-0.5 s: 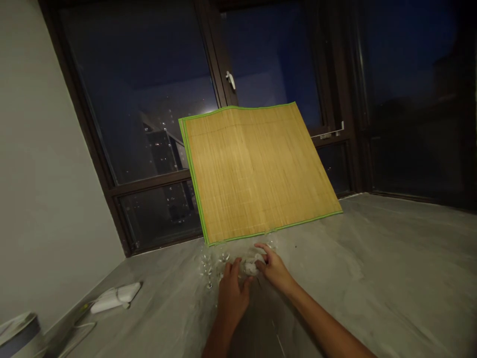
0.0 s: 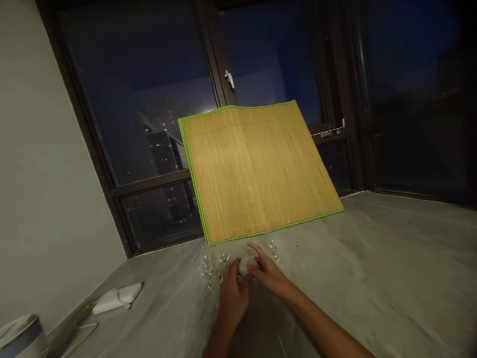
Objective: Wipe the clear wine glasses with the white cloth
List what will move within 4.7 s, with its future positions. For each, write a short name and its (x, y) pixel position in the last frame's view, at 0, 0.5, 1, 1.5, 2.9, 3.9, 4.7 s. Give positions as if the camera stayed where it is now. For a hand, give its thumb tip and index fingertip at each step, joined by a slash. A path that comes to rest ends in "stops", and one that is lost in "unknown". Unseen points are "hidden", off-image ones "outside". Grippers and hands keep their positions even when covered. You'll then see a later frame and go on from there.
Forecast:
white cloth: (247, 266) (249, 265) (264, 250) (260, 294) (281, 283) (277, 279) (257, 280)
clear wine glass: (243, 268) (245, 267) (240, 267) (251, 265) (279, 249) (278, 248) (281, 256)
clear wine glass: (209, 272) (209, 272) (209, 272) (209, 272) hidden (205, 267) (231, 263)
left hand: (248, 272)/(241, 258) (247, 270)/(241, 257) (237, 263)/(237, 258) (241, 265)/(254, 259) unknown
right hand: (248, 266)/(247, 245) (253, 258)/(253, 244) (267, 245)/(273, 232) (245, 266)/(256, 242) (277, 252)/(293, 235) (276, 252)/(289, 237) (256, 261)/(258, 245)

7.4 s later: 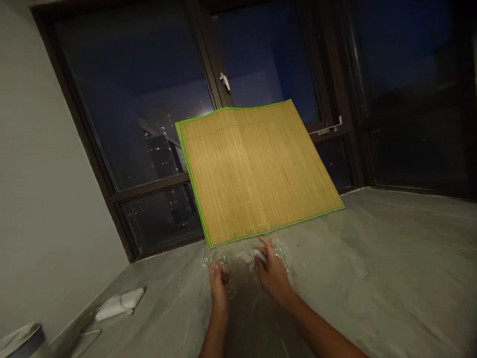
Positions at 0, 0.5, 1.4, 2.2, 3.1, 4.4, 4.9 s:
white cloth: (255, 260) (245, 275) (257, 270) (245, 318) (257, 303) (254, 303) (247, 283)
clear wine glass: (238, 273) (238, 272) (245, 269) (236, 281) (260, 253) (259, 252) (259, 248)
clear wine glass: (225, 260) (225, 260) (225, 260) (225, 260) (225, 260) (225, 262) (233, 272)
right hand: (258, 257)/(258, 239) (243, 286)/(243, 256) (255, 270)/(257, 252) (247, 316)/(230, 299) (254, 286)/(254, 277) (254, 282)/(253, 268) (255, 294)/(244, 261)

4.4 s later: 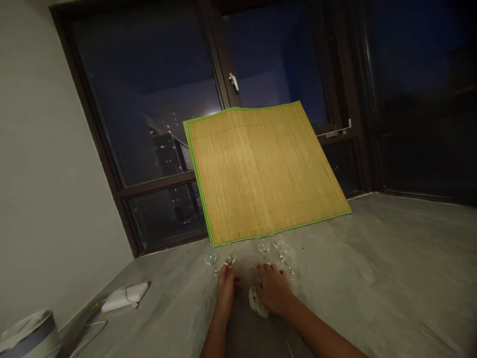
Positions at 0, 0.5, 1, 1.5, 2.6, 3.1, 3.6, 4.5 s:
white cloth: (257, 302) (251, 282) (247, 270) (260, 253) (255, 265) (247, 270) (247, 277) (250, 265)
clear wine glass: (230, 261) (237, 271) (241, 272) (251, 273) (245, 269) (242, 270) (240, 276) (230, 270)
left hand: (234, 268)/(229, 263) (234, 264)/(232, 265) (248, 275)/(249, 267) (253, 288)/(252, 263) (245, 281)/(242, 260) (242, 274)/(239, 264) (234, 266)/(240, 273) (210, 268)/(224, 264)
right hand: (258, 282)/(257, 268) (259, 293)/(249, 261) (254, 280)/(248, 250) (267, 259)/(263, 240) (263, 262)/(259, 248) (255, 270)/(249, 248) (246, 276)/(243, 256) (255, 268)/(257, 246)

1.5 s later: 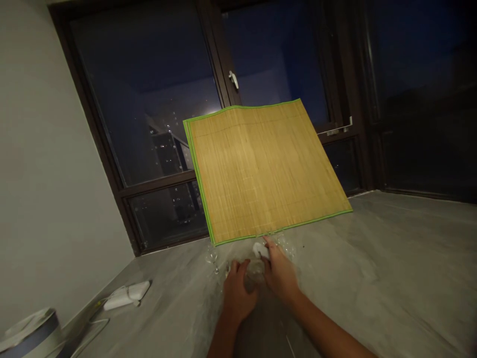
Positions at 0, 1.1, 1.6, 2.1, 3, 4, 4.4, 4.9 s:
white cloth: (260, 252) (256, 263) (248, 268) (248, 275) (250, 264) (256, 263) (245, 286) (259, 308)
clear wine glass: (251, 271) (246, 267) (243, 268) (241, 274) (231, 269) (237, 268) (218, 265) (251, 265)
left hand: (254, 287)/(252, 261) (245, 279)/(242, 259) (243, 273)/(240, 262) (235, 265)/(241, 271) (211, 266)/(224, 263) (229, 258)/(246, 265) (197, 263)/(216, 258) (240, 260)/(254, 266)
right hand: (268, 257)/(263, 239) (263, 260)/(260, 246) (255, 268)/(250, 247) (247, 274)/(244, 254) (255, 267)/(257, 245) (260, 269)/(260, 246) (251, 288)/(248, 255) (251, 272)/(257, 240)

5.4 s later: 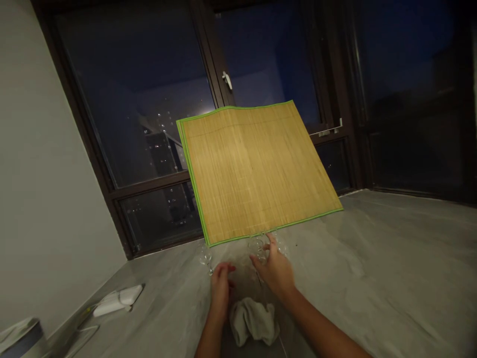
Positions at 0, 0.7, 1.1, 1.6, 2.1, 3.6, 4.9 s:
white cloth: (253, 322) (253, 322) (253, 322) (253, 322) (253, 322) (247, 276) (238, 270)
clear wine glass: (206, 260) (206, 260) (206, 265) (207, 266) (209, 268) (232, 269) (233, 270)
left hand: (228, 264)/(228, 264) (211, 271)/(203, 265) (211, 269)/(207, 264) (213, 271)/(209, 266) (215, 270)/(211, 265) (233, 279)/(232, 264) (230, 284)/(235, 271)
right hand: (256, 255)/(268, 233) (260, 256)/(267, 234) (261, 255)/(265, 232) (264, 255)/(263, 234) (251, 264)/(249, 242) (253, 273)/(247, 247) (251, 289)/(238, 254)

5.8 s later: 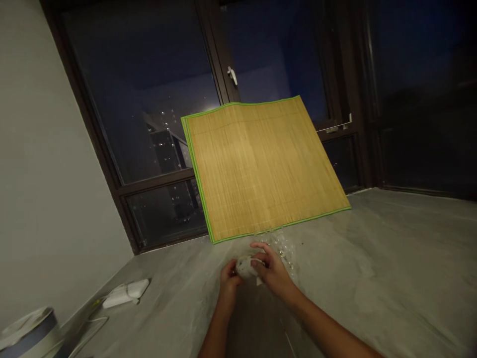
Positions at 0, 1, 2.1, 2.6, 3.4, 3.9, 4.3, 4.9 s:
white cloth: (248, 267) (243, 295) (260, 305) (262, 325) (256, 331) (334, 295) (349, 265) (337, 260)
clear wine glass: (244, 267) (225, 269) (270, 248) (268, 253) (269, 257) stops
left hand: (242, 280)/(245, 267) (221, 262)/(219, 256) (243, 273)/(246, 255) (267, 304)/(269, 311) (243, 265)/(243, 270) (242, 266)/(242, 273) (256, 288)/(255, 280) (279, 288)/(273, 276)
right hand: (250, 261)/(252, 247) (246, 278)/(244, 262) (265, 247)/(272, 225) (262, 255)/(261, 233) (254, 279)/(249, 268) (348, 303)/(321, 271) (321, 249)/(319, 235) (315, 252)/(311, 239)

